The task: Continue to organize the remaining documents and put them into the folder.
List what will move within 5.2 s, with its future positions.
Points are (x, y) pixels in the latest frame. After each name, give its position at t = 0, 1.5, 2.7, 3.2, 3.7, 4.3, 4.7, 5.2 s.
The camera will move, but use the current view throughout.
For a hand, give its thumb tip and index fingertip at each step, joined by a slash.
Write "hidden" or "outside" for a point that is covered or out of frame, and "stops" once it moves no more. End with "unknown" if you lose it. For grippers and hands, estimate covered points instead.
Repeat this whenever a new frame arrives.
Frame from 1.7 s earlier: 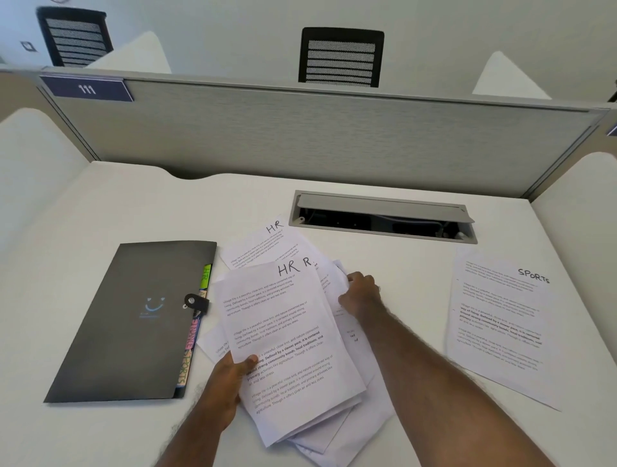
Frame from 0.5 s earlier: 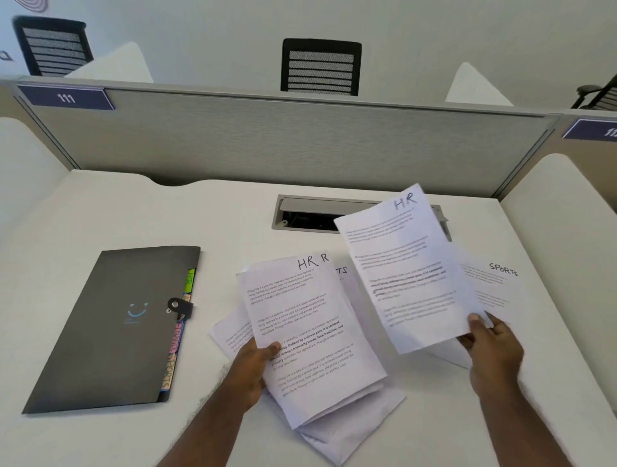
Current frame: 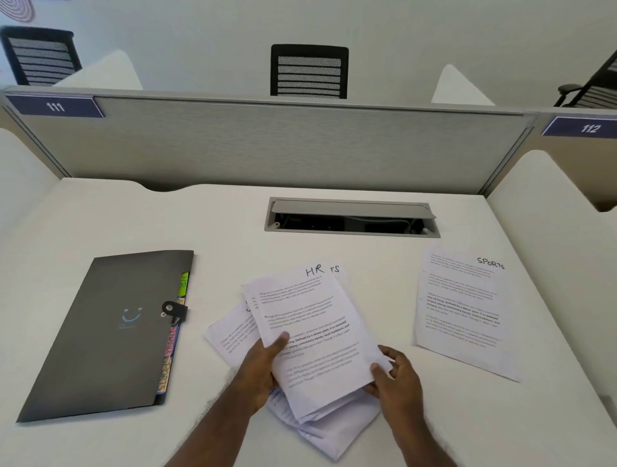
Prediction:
stack of papers marked HR: (310, 344) (333, 338) (340, 314) (343, 310) (341, 313) (341, 316) (340, 315) (362, 310)
left hand: (288, 338)/(290, 327) (222, 287)/(260, 300) (291, 315)/(288, 299) (290, 299)/(285, 288) (290, 296)/(286, 274) (287, 298)/(298, 277) (288, 294)/(296, 278) (235, 266)/(235, 245)
right hand: (373, 368)/(376, 351) (412, 362)/(406, 335) (393, 327)/(412, 304) (397, 318)/(410, 295) (407, 313)/(406, 291) (411, 324)/(394, 289) (397, 315)/(390, 276) (403, 279)/(392, 281)

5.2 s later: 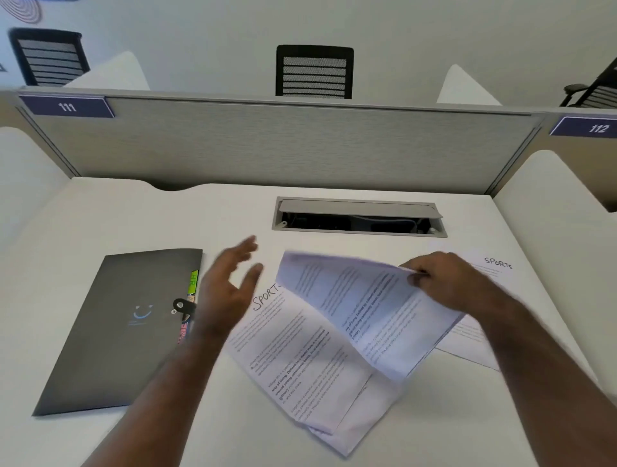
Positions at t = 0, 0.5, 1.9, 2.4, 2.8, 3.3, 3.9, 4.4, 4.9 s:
dark grey folder with smiley logo: (128, 328) (128, 328) (108, 324) (109, 320) (124, 318) (126, 325) stops
stack of papers marked HR: (371, 308) (294, 310) (161, 314) (153, 319) (140, 368) hidden hidden hidden hidden
printed sheet marked SPORTS: (297, 356) (297, 356) (297, 356) (297, 356) (297, 356) (297, 356) (263, 352) (282, 358) (322, 346)
left hand: (246, 264)/(247, 243) (173, 337)/(161, 324) (126, 315)/(137, 297) (124, 313)/(130, 296) (136, 305)/(142, 287) (159, 322)/(158, 308) (246, 381)/(242, 356) (269, 379)/(250, 355) (286, 362)/(291, 352)
right hand: (413, 277)/(401, 279) (331, 333)/(326, 325) (185, 326)/(185, 319) (163, 324)/(162, 318) (150, 320)/(144, 327) (185, 313)/(188, 292) (330, 359)/(349, 326) (351, 350)/(354, 342) (378, 362)/(373, 362)

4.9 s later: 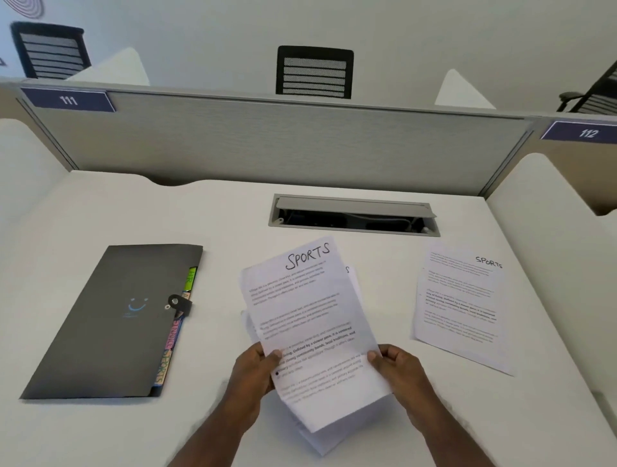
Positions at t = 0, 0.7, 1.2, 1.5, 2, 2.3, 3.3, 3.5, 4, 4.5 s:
printed sheet marked SPORTS: (313, 332) (306, 330) (305, 326) (306, 326) (289, 334) (280, 366) hidden hidden hidden hidden
printed sheet marked SPORTS: (463, 305) (460, 300) (457, 304) (459, 298) (361, 316) (336, 332) (255, 314) (256, 316) (270, 327) hidden
printed sheet marked SPORTS: (333, 435) (333, 435) (333, 435) (333, 435) hidden hidden (324, 377) (339, 359) (346, 298) (308, 323)
left hand: (279, 353)/(285, 344) (271, 348)/(276, 340) (271, 343)/(275, 334) (270, 342)/(274, 332) (281, 340)/(285, 327) (290, 341)/(295, 331) (226, 330)/(222, 307) (225, 334)/(225, 311) (251, 338)/(253, 318) (267, 324)/(280, 317)
right hand: (370, 355)/(364, 355) (491, 357)/(513, 355) (495, 367)/(497, 360) (502, 348)/(499, 344) (421, 366)/(416, 355) (398, 372)/(401, 355) (366, 382)/(377, 355) (395, 367)/(391, 362) (404, 340)/(401, 331) (366, 353)/(371, 337)

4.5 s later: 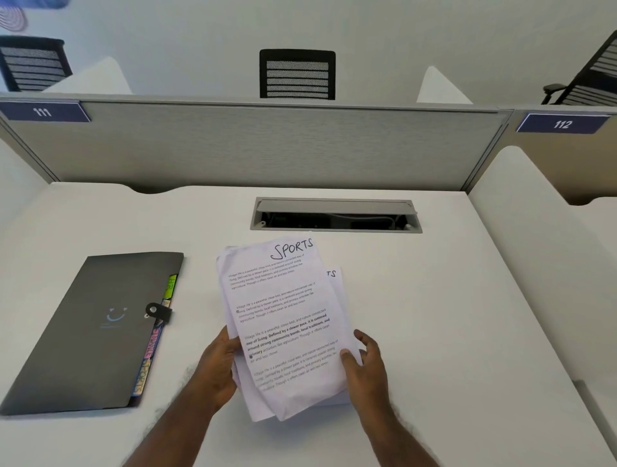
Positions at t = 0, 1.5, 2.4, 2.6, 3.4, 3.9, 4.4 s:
printed sheet marked SPORTS: (287, 325) (256, 337) hidden hidden hidden hidden hidden
printed sheet marked SPORTS: (336, 289) (333, 297) (278, 324) (295, 331) (316, 344) (318, 328) (314, 320)
left hand: (243, 328)/(256, 320) (236, 354)/(236, 334) (264, 339)/(259, 313) (280, 348)/(277, 325) (270, 337)/(268, 322) (270, 338)/(264, 317) (268, 323)/(265, 311)
right hand: (344, 353)/(348, 336) (381, 332)/(377, 327) (329, 353)/(335, 353) (338, 370)/(337, 347) (371, 340)/(367, 329) (371, 341)/(375, 325) (360, 336)/(364, 325)

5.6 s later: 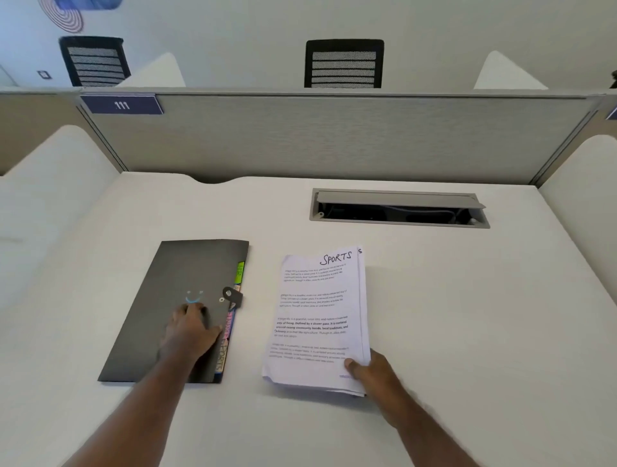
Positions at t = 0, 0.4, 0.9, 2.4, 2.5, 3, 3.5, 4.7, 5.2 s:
dark grey folder with smiley logo: (181, 308) (177, 309) (169, 298) (163, 295) stops
printed sheet marked SPORTS: (317, 324) (302, 324) (302, 325) (301, 324) (301, 324) (301, 323) (300, 323) (242, 283) (221, 280)
left hand: (220, 329)/(203, 312) (217, 324)/(216, 306) (199, 300)/(186, 280) (191, 314)/(176, 293) (203, 317)/(175, 290) (184, 318)/(174, 292) (202, 344)/(193, 313) (169, 321)/(188, 286) (173, 305)/(193, 294)
right hand: (345, 362)/(342, 351) (334, 368)/(331, 356) (335, 370)/(332, 358) (335, 370)/(332, 361) (335, 370)/(332, 361) (335, 370)/(331, 361) (335, 370)/(332, 360) (289, 308)/(280, 300) (254, 298)/(240, 292)

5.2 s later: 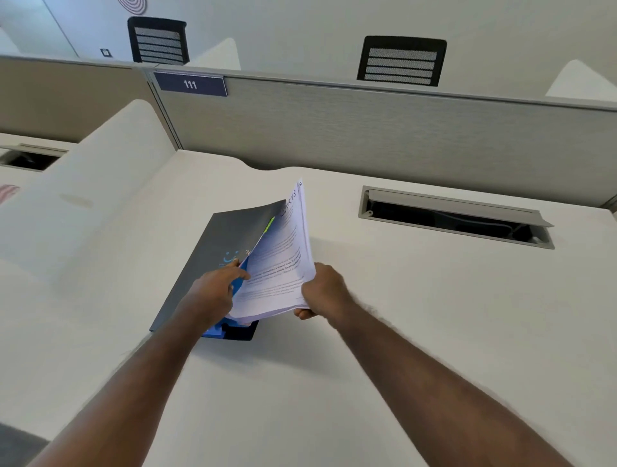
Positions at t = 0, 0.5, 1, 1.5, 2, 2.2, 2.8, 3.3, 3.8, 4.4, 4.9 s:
dark grey folder with smiley logo: (218, 270) (226, 281) (248, 285) (262, 297) (272, 302) (272, 302) (274, 303) (274, 303) (278, 304) (356, 308) (461, 349)
printed sheet marked SPORTS: (280, 265) (277, 278) hidden hidden hidden hidden hidden hidden hidden hidden hidden
left hand: (228, 283)/(246, 275) (244, 303)/(260, 280) (282, 305)/(278, 275) (293, 319)/(297, 298) (318, 328)/(313, 307) (326, 325)/(314, 309) (304, 332)/(299, 303) (304, 332)/(299, 303) (224, 332)/(220, 325) (303, 342)/(312, 335) (402, 376)/(413, 370)
right hand: (311, 287)/(295, 279) (291, 296)/(281, 289) (288, 303)/(283, 305) (325, 296)/(332, 283) (329, 296)/(334, 292) (347, 297)/(346, 295) (342, 311)/(322, 292) (337, 326)/(323, 309) (333, 330)/(332, 322) (418, 355)/(417, 337) (524, 406)/(520, 385)

